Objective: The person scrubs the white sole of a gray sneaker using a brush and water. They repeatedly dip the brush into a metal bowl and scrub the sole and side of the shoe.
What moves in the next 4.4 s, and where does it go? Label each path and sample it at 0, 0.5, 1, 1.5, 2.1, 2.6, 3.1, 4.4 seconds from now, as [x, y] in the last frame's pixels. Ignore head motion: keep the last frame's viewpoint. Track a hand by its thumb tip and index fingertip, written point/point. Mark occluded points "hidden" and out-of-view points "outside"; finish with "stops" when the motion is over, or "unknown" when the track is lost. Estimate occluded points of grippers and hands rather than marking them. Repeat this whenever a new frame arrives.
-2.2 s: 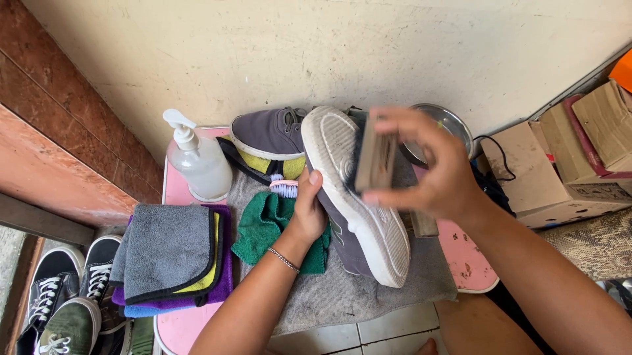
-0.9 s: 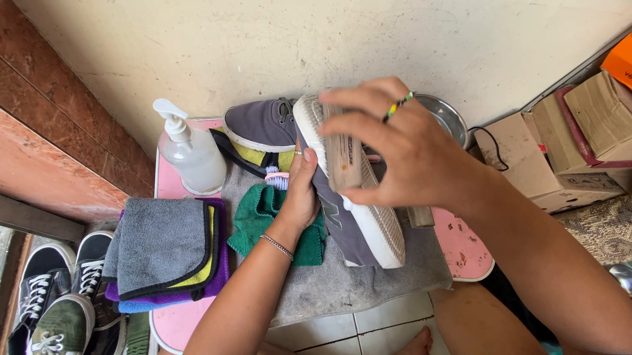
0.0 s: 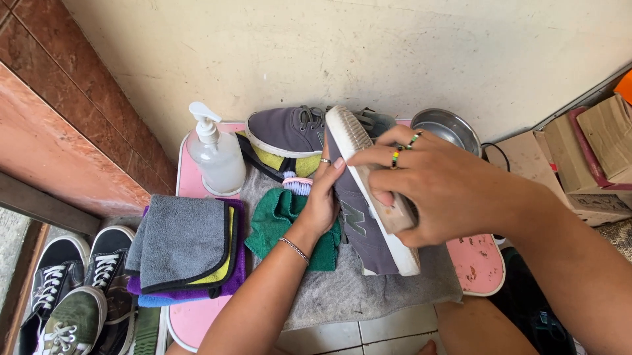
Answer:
gray sneaker with white sole: [367, 197] [378, 210] [379, 205] [381, 205] [378, 205] [378, 203] [371, 202] [376, 206]
wooden brush with black bristles: [390, 202] [357, 158] [350, 106] [365, 88] [399, 146] [410, 155] [424, 274] [387, 174]
left hand: [341, 158]/[332, 123] [353, 166]/[356, 136] [355, 165]/[359, 135] [362, 171]/[356, 129] [349, 169]/[345, 136] [352, 168]/[344, 133] [348, 166]/[338, 133] [352, 173]/[351, 141]
right hand: [403, 213]/[403, 205] [375, 196]/[366, 161] [356, 150]/[347, 108] [346, 106]/[364, 73] [401, 166]/[418, 138] [407, 201]/[416, 135] [434, 313]/[402, 265] [376, 216]/[386, 166]

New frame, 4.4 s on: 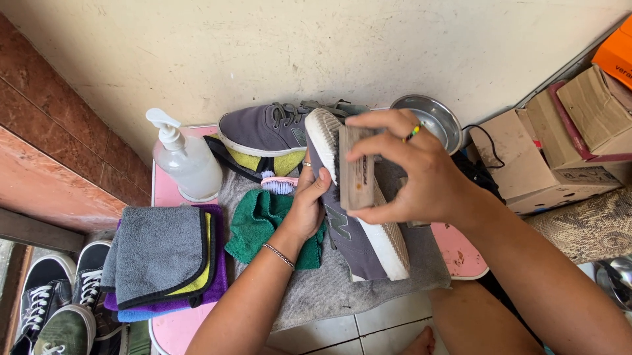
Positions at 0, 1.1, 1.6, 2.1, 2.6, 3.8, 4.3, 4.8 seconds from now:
gray sneaker with white sole: [354, 200] [345, 207] [342, 228] [332, 231] [330, 231] [338, 225] [341, 217] [329, 223]
wooden brush with black bristles: [355, 168] [365, 200] [358, 190] [384, 165] [385, 177] [339, 249] [320, 332] [369, 155]
left hand: [325, 169]/[325, 135] [302, 164]/[340, 160] [320, 166]/[348, 167] [303, 162]/[331, 168] [305, 156]/[340, 158] [310, 161]/[350, 161] [309, 158]/[335, 159] [292, 158]/[326, 156]
right hand: [349, 211]/[353, 159] [372, 239]/[369, 192] [354, 222]/[346, 184] [377, 200]/[380, 152] [380, 217]/[380, 163] [346, 292]/[317, 248] outside/[304, 339] [360, 187]/[365, 138]

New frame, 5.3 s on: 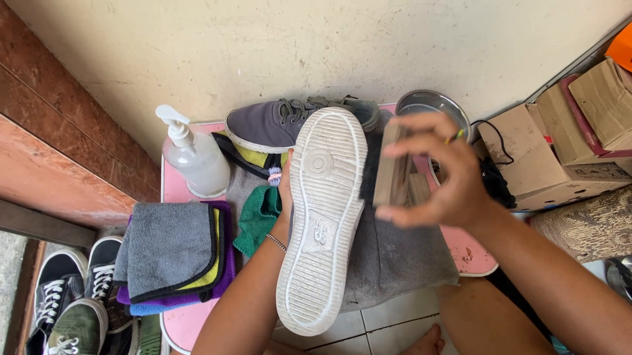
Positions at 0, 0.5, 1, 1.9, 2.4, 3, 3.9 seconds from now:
gray sneaker with white sole: [321, 219] [330, 227] [314, 210] [359, 215] [333, 184] [322, 182] [282, 194]
wooden brush with black bristles: [388, 168] [404, 122] [356, 290] [366, 158] [391, 200] [380, 236] [348, 214]
left hand: [305, 157]/[340, 158] [286, 175]/[316, 176] [306, 158]/[342, 160] [316, 166]/[348, 161] [288, 157]/[308, 139] [282, 156]/[302, 138] [228, 152]/[286, 110]
right hand: [382, 213]/[392, 151] [401, 143]/[406, 96] [367, 340]/[352, 294] [352, 196]/[354, 141] [388, 242]/[382, 189] [385, 286]/[372, 235] [344, 234]/[341, 200]

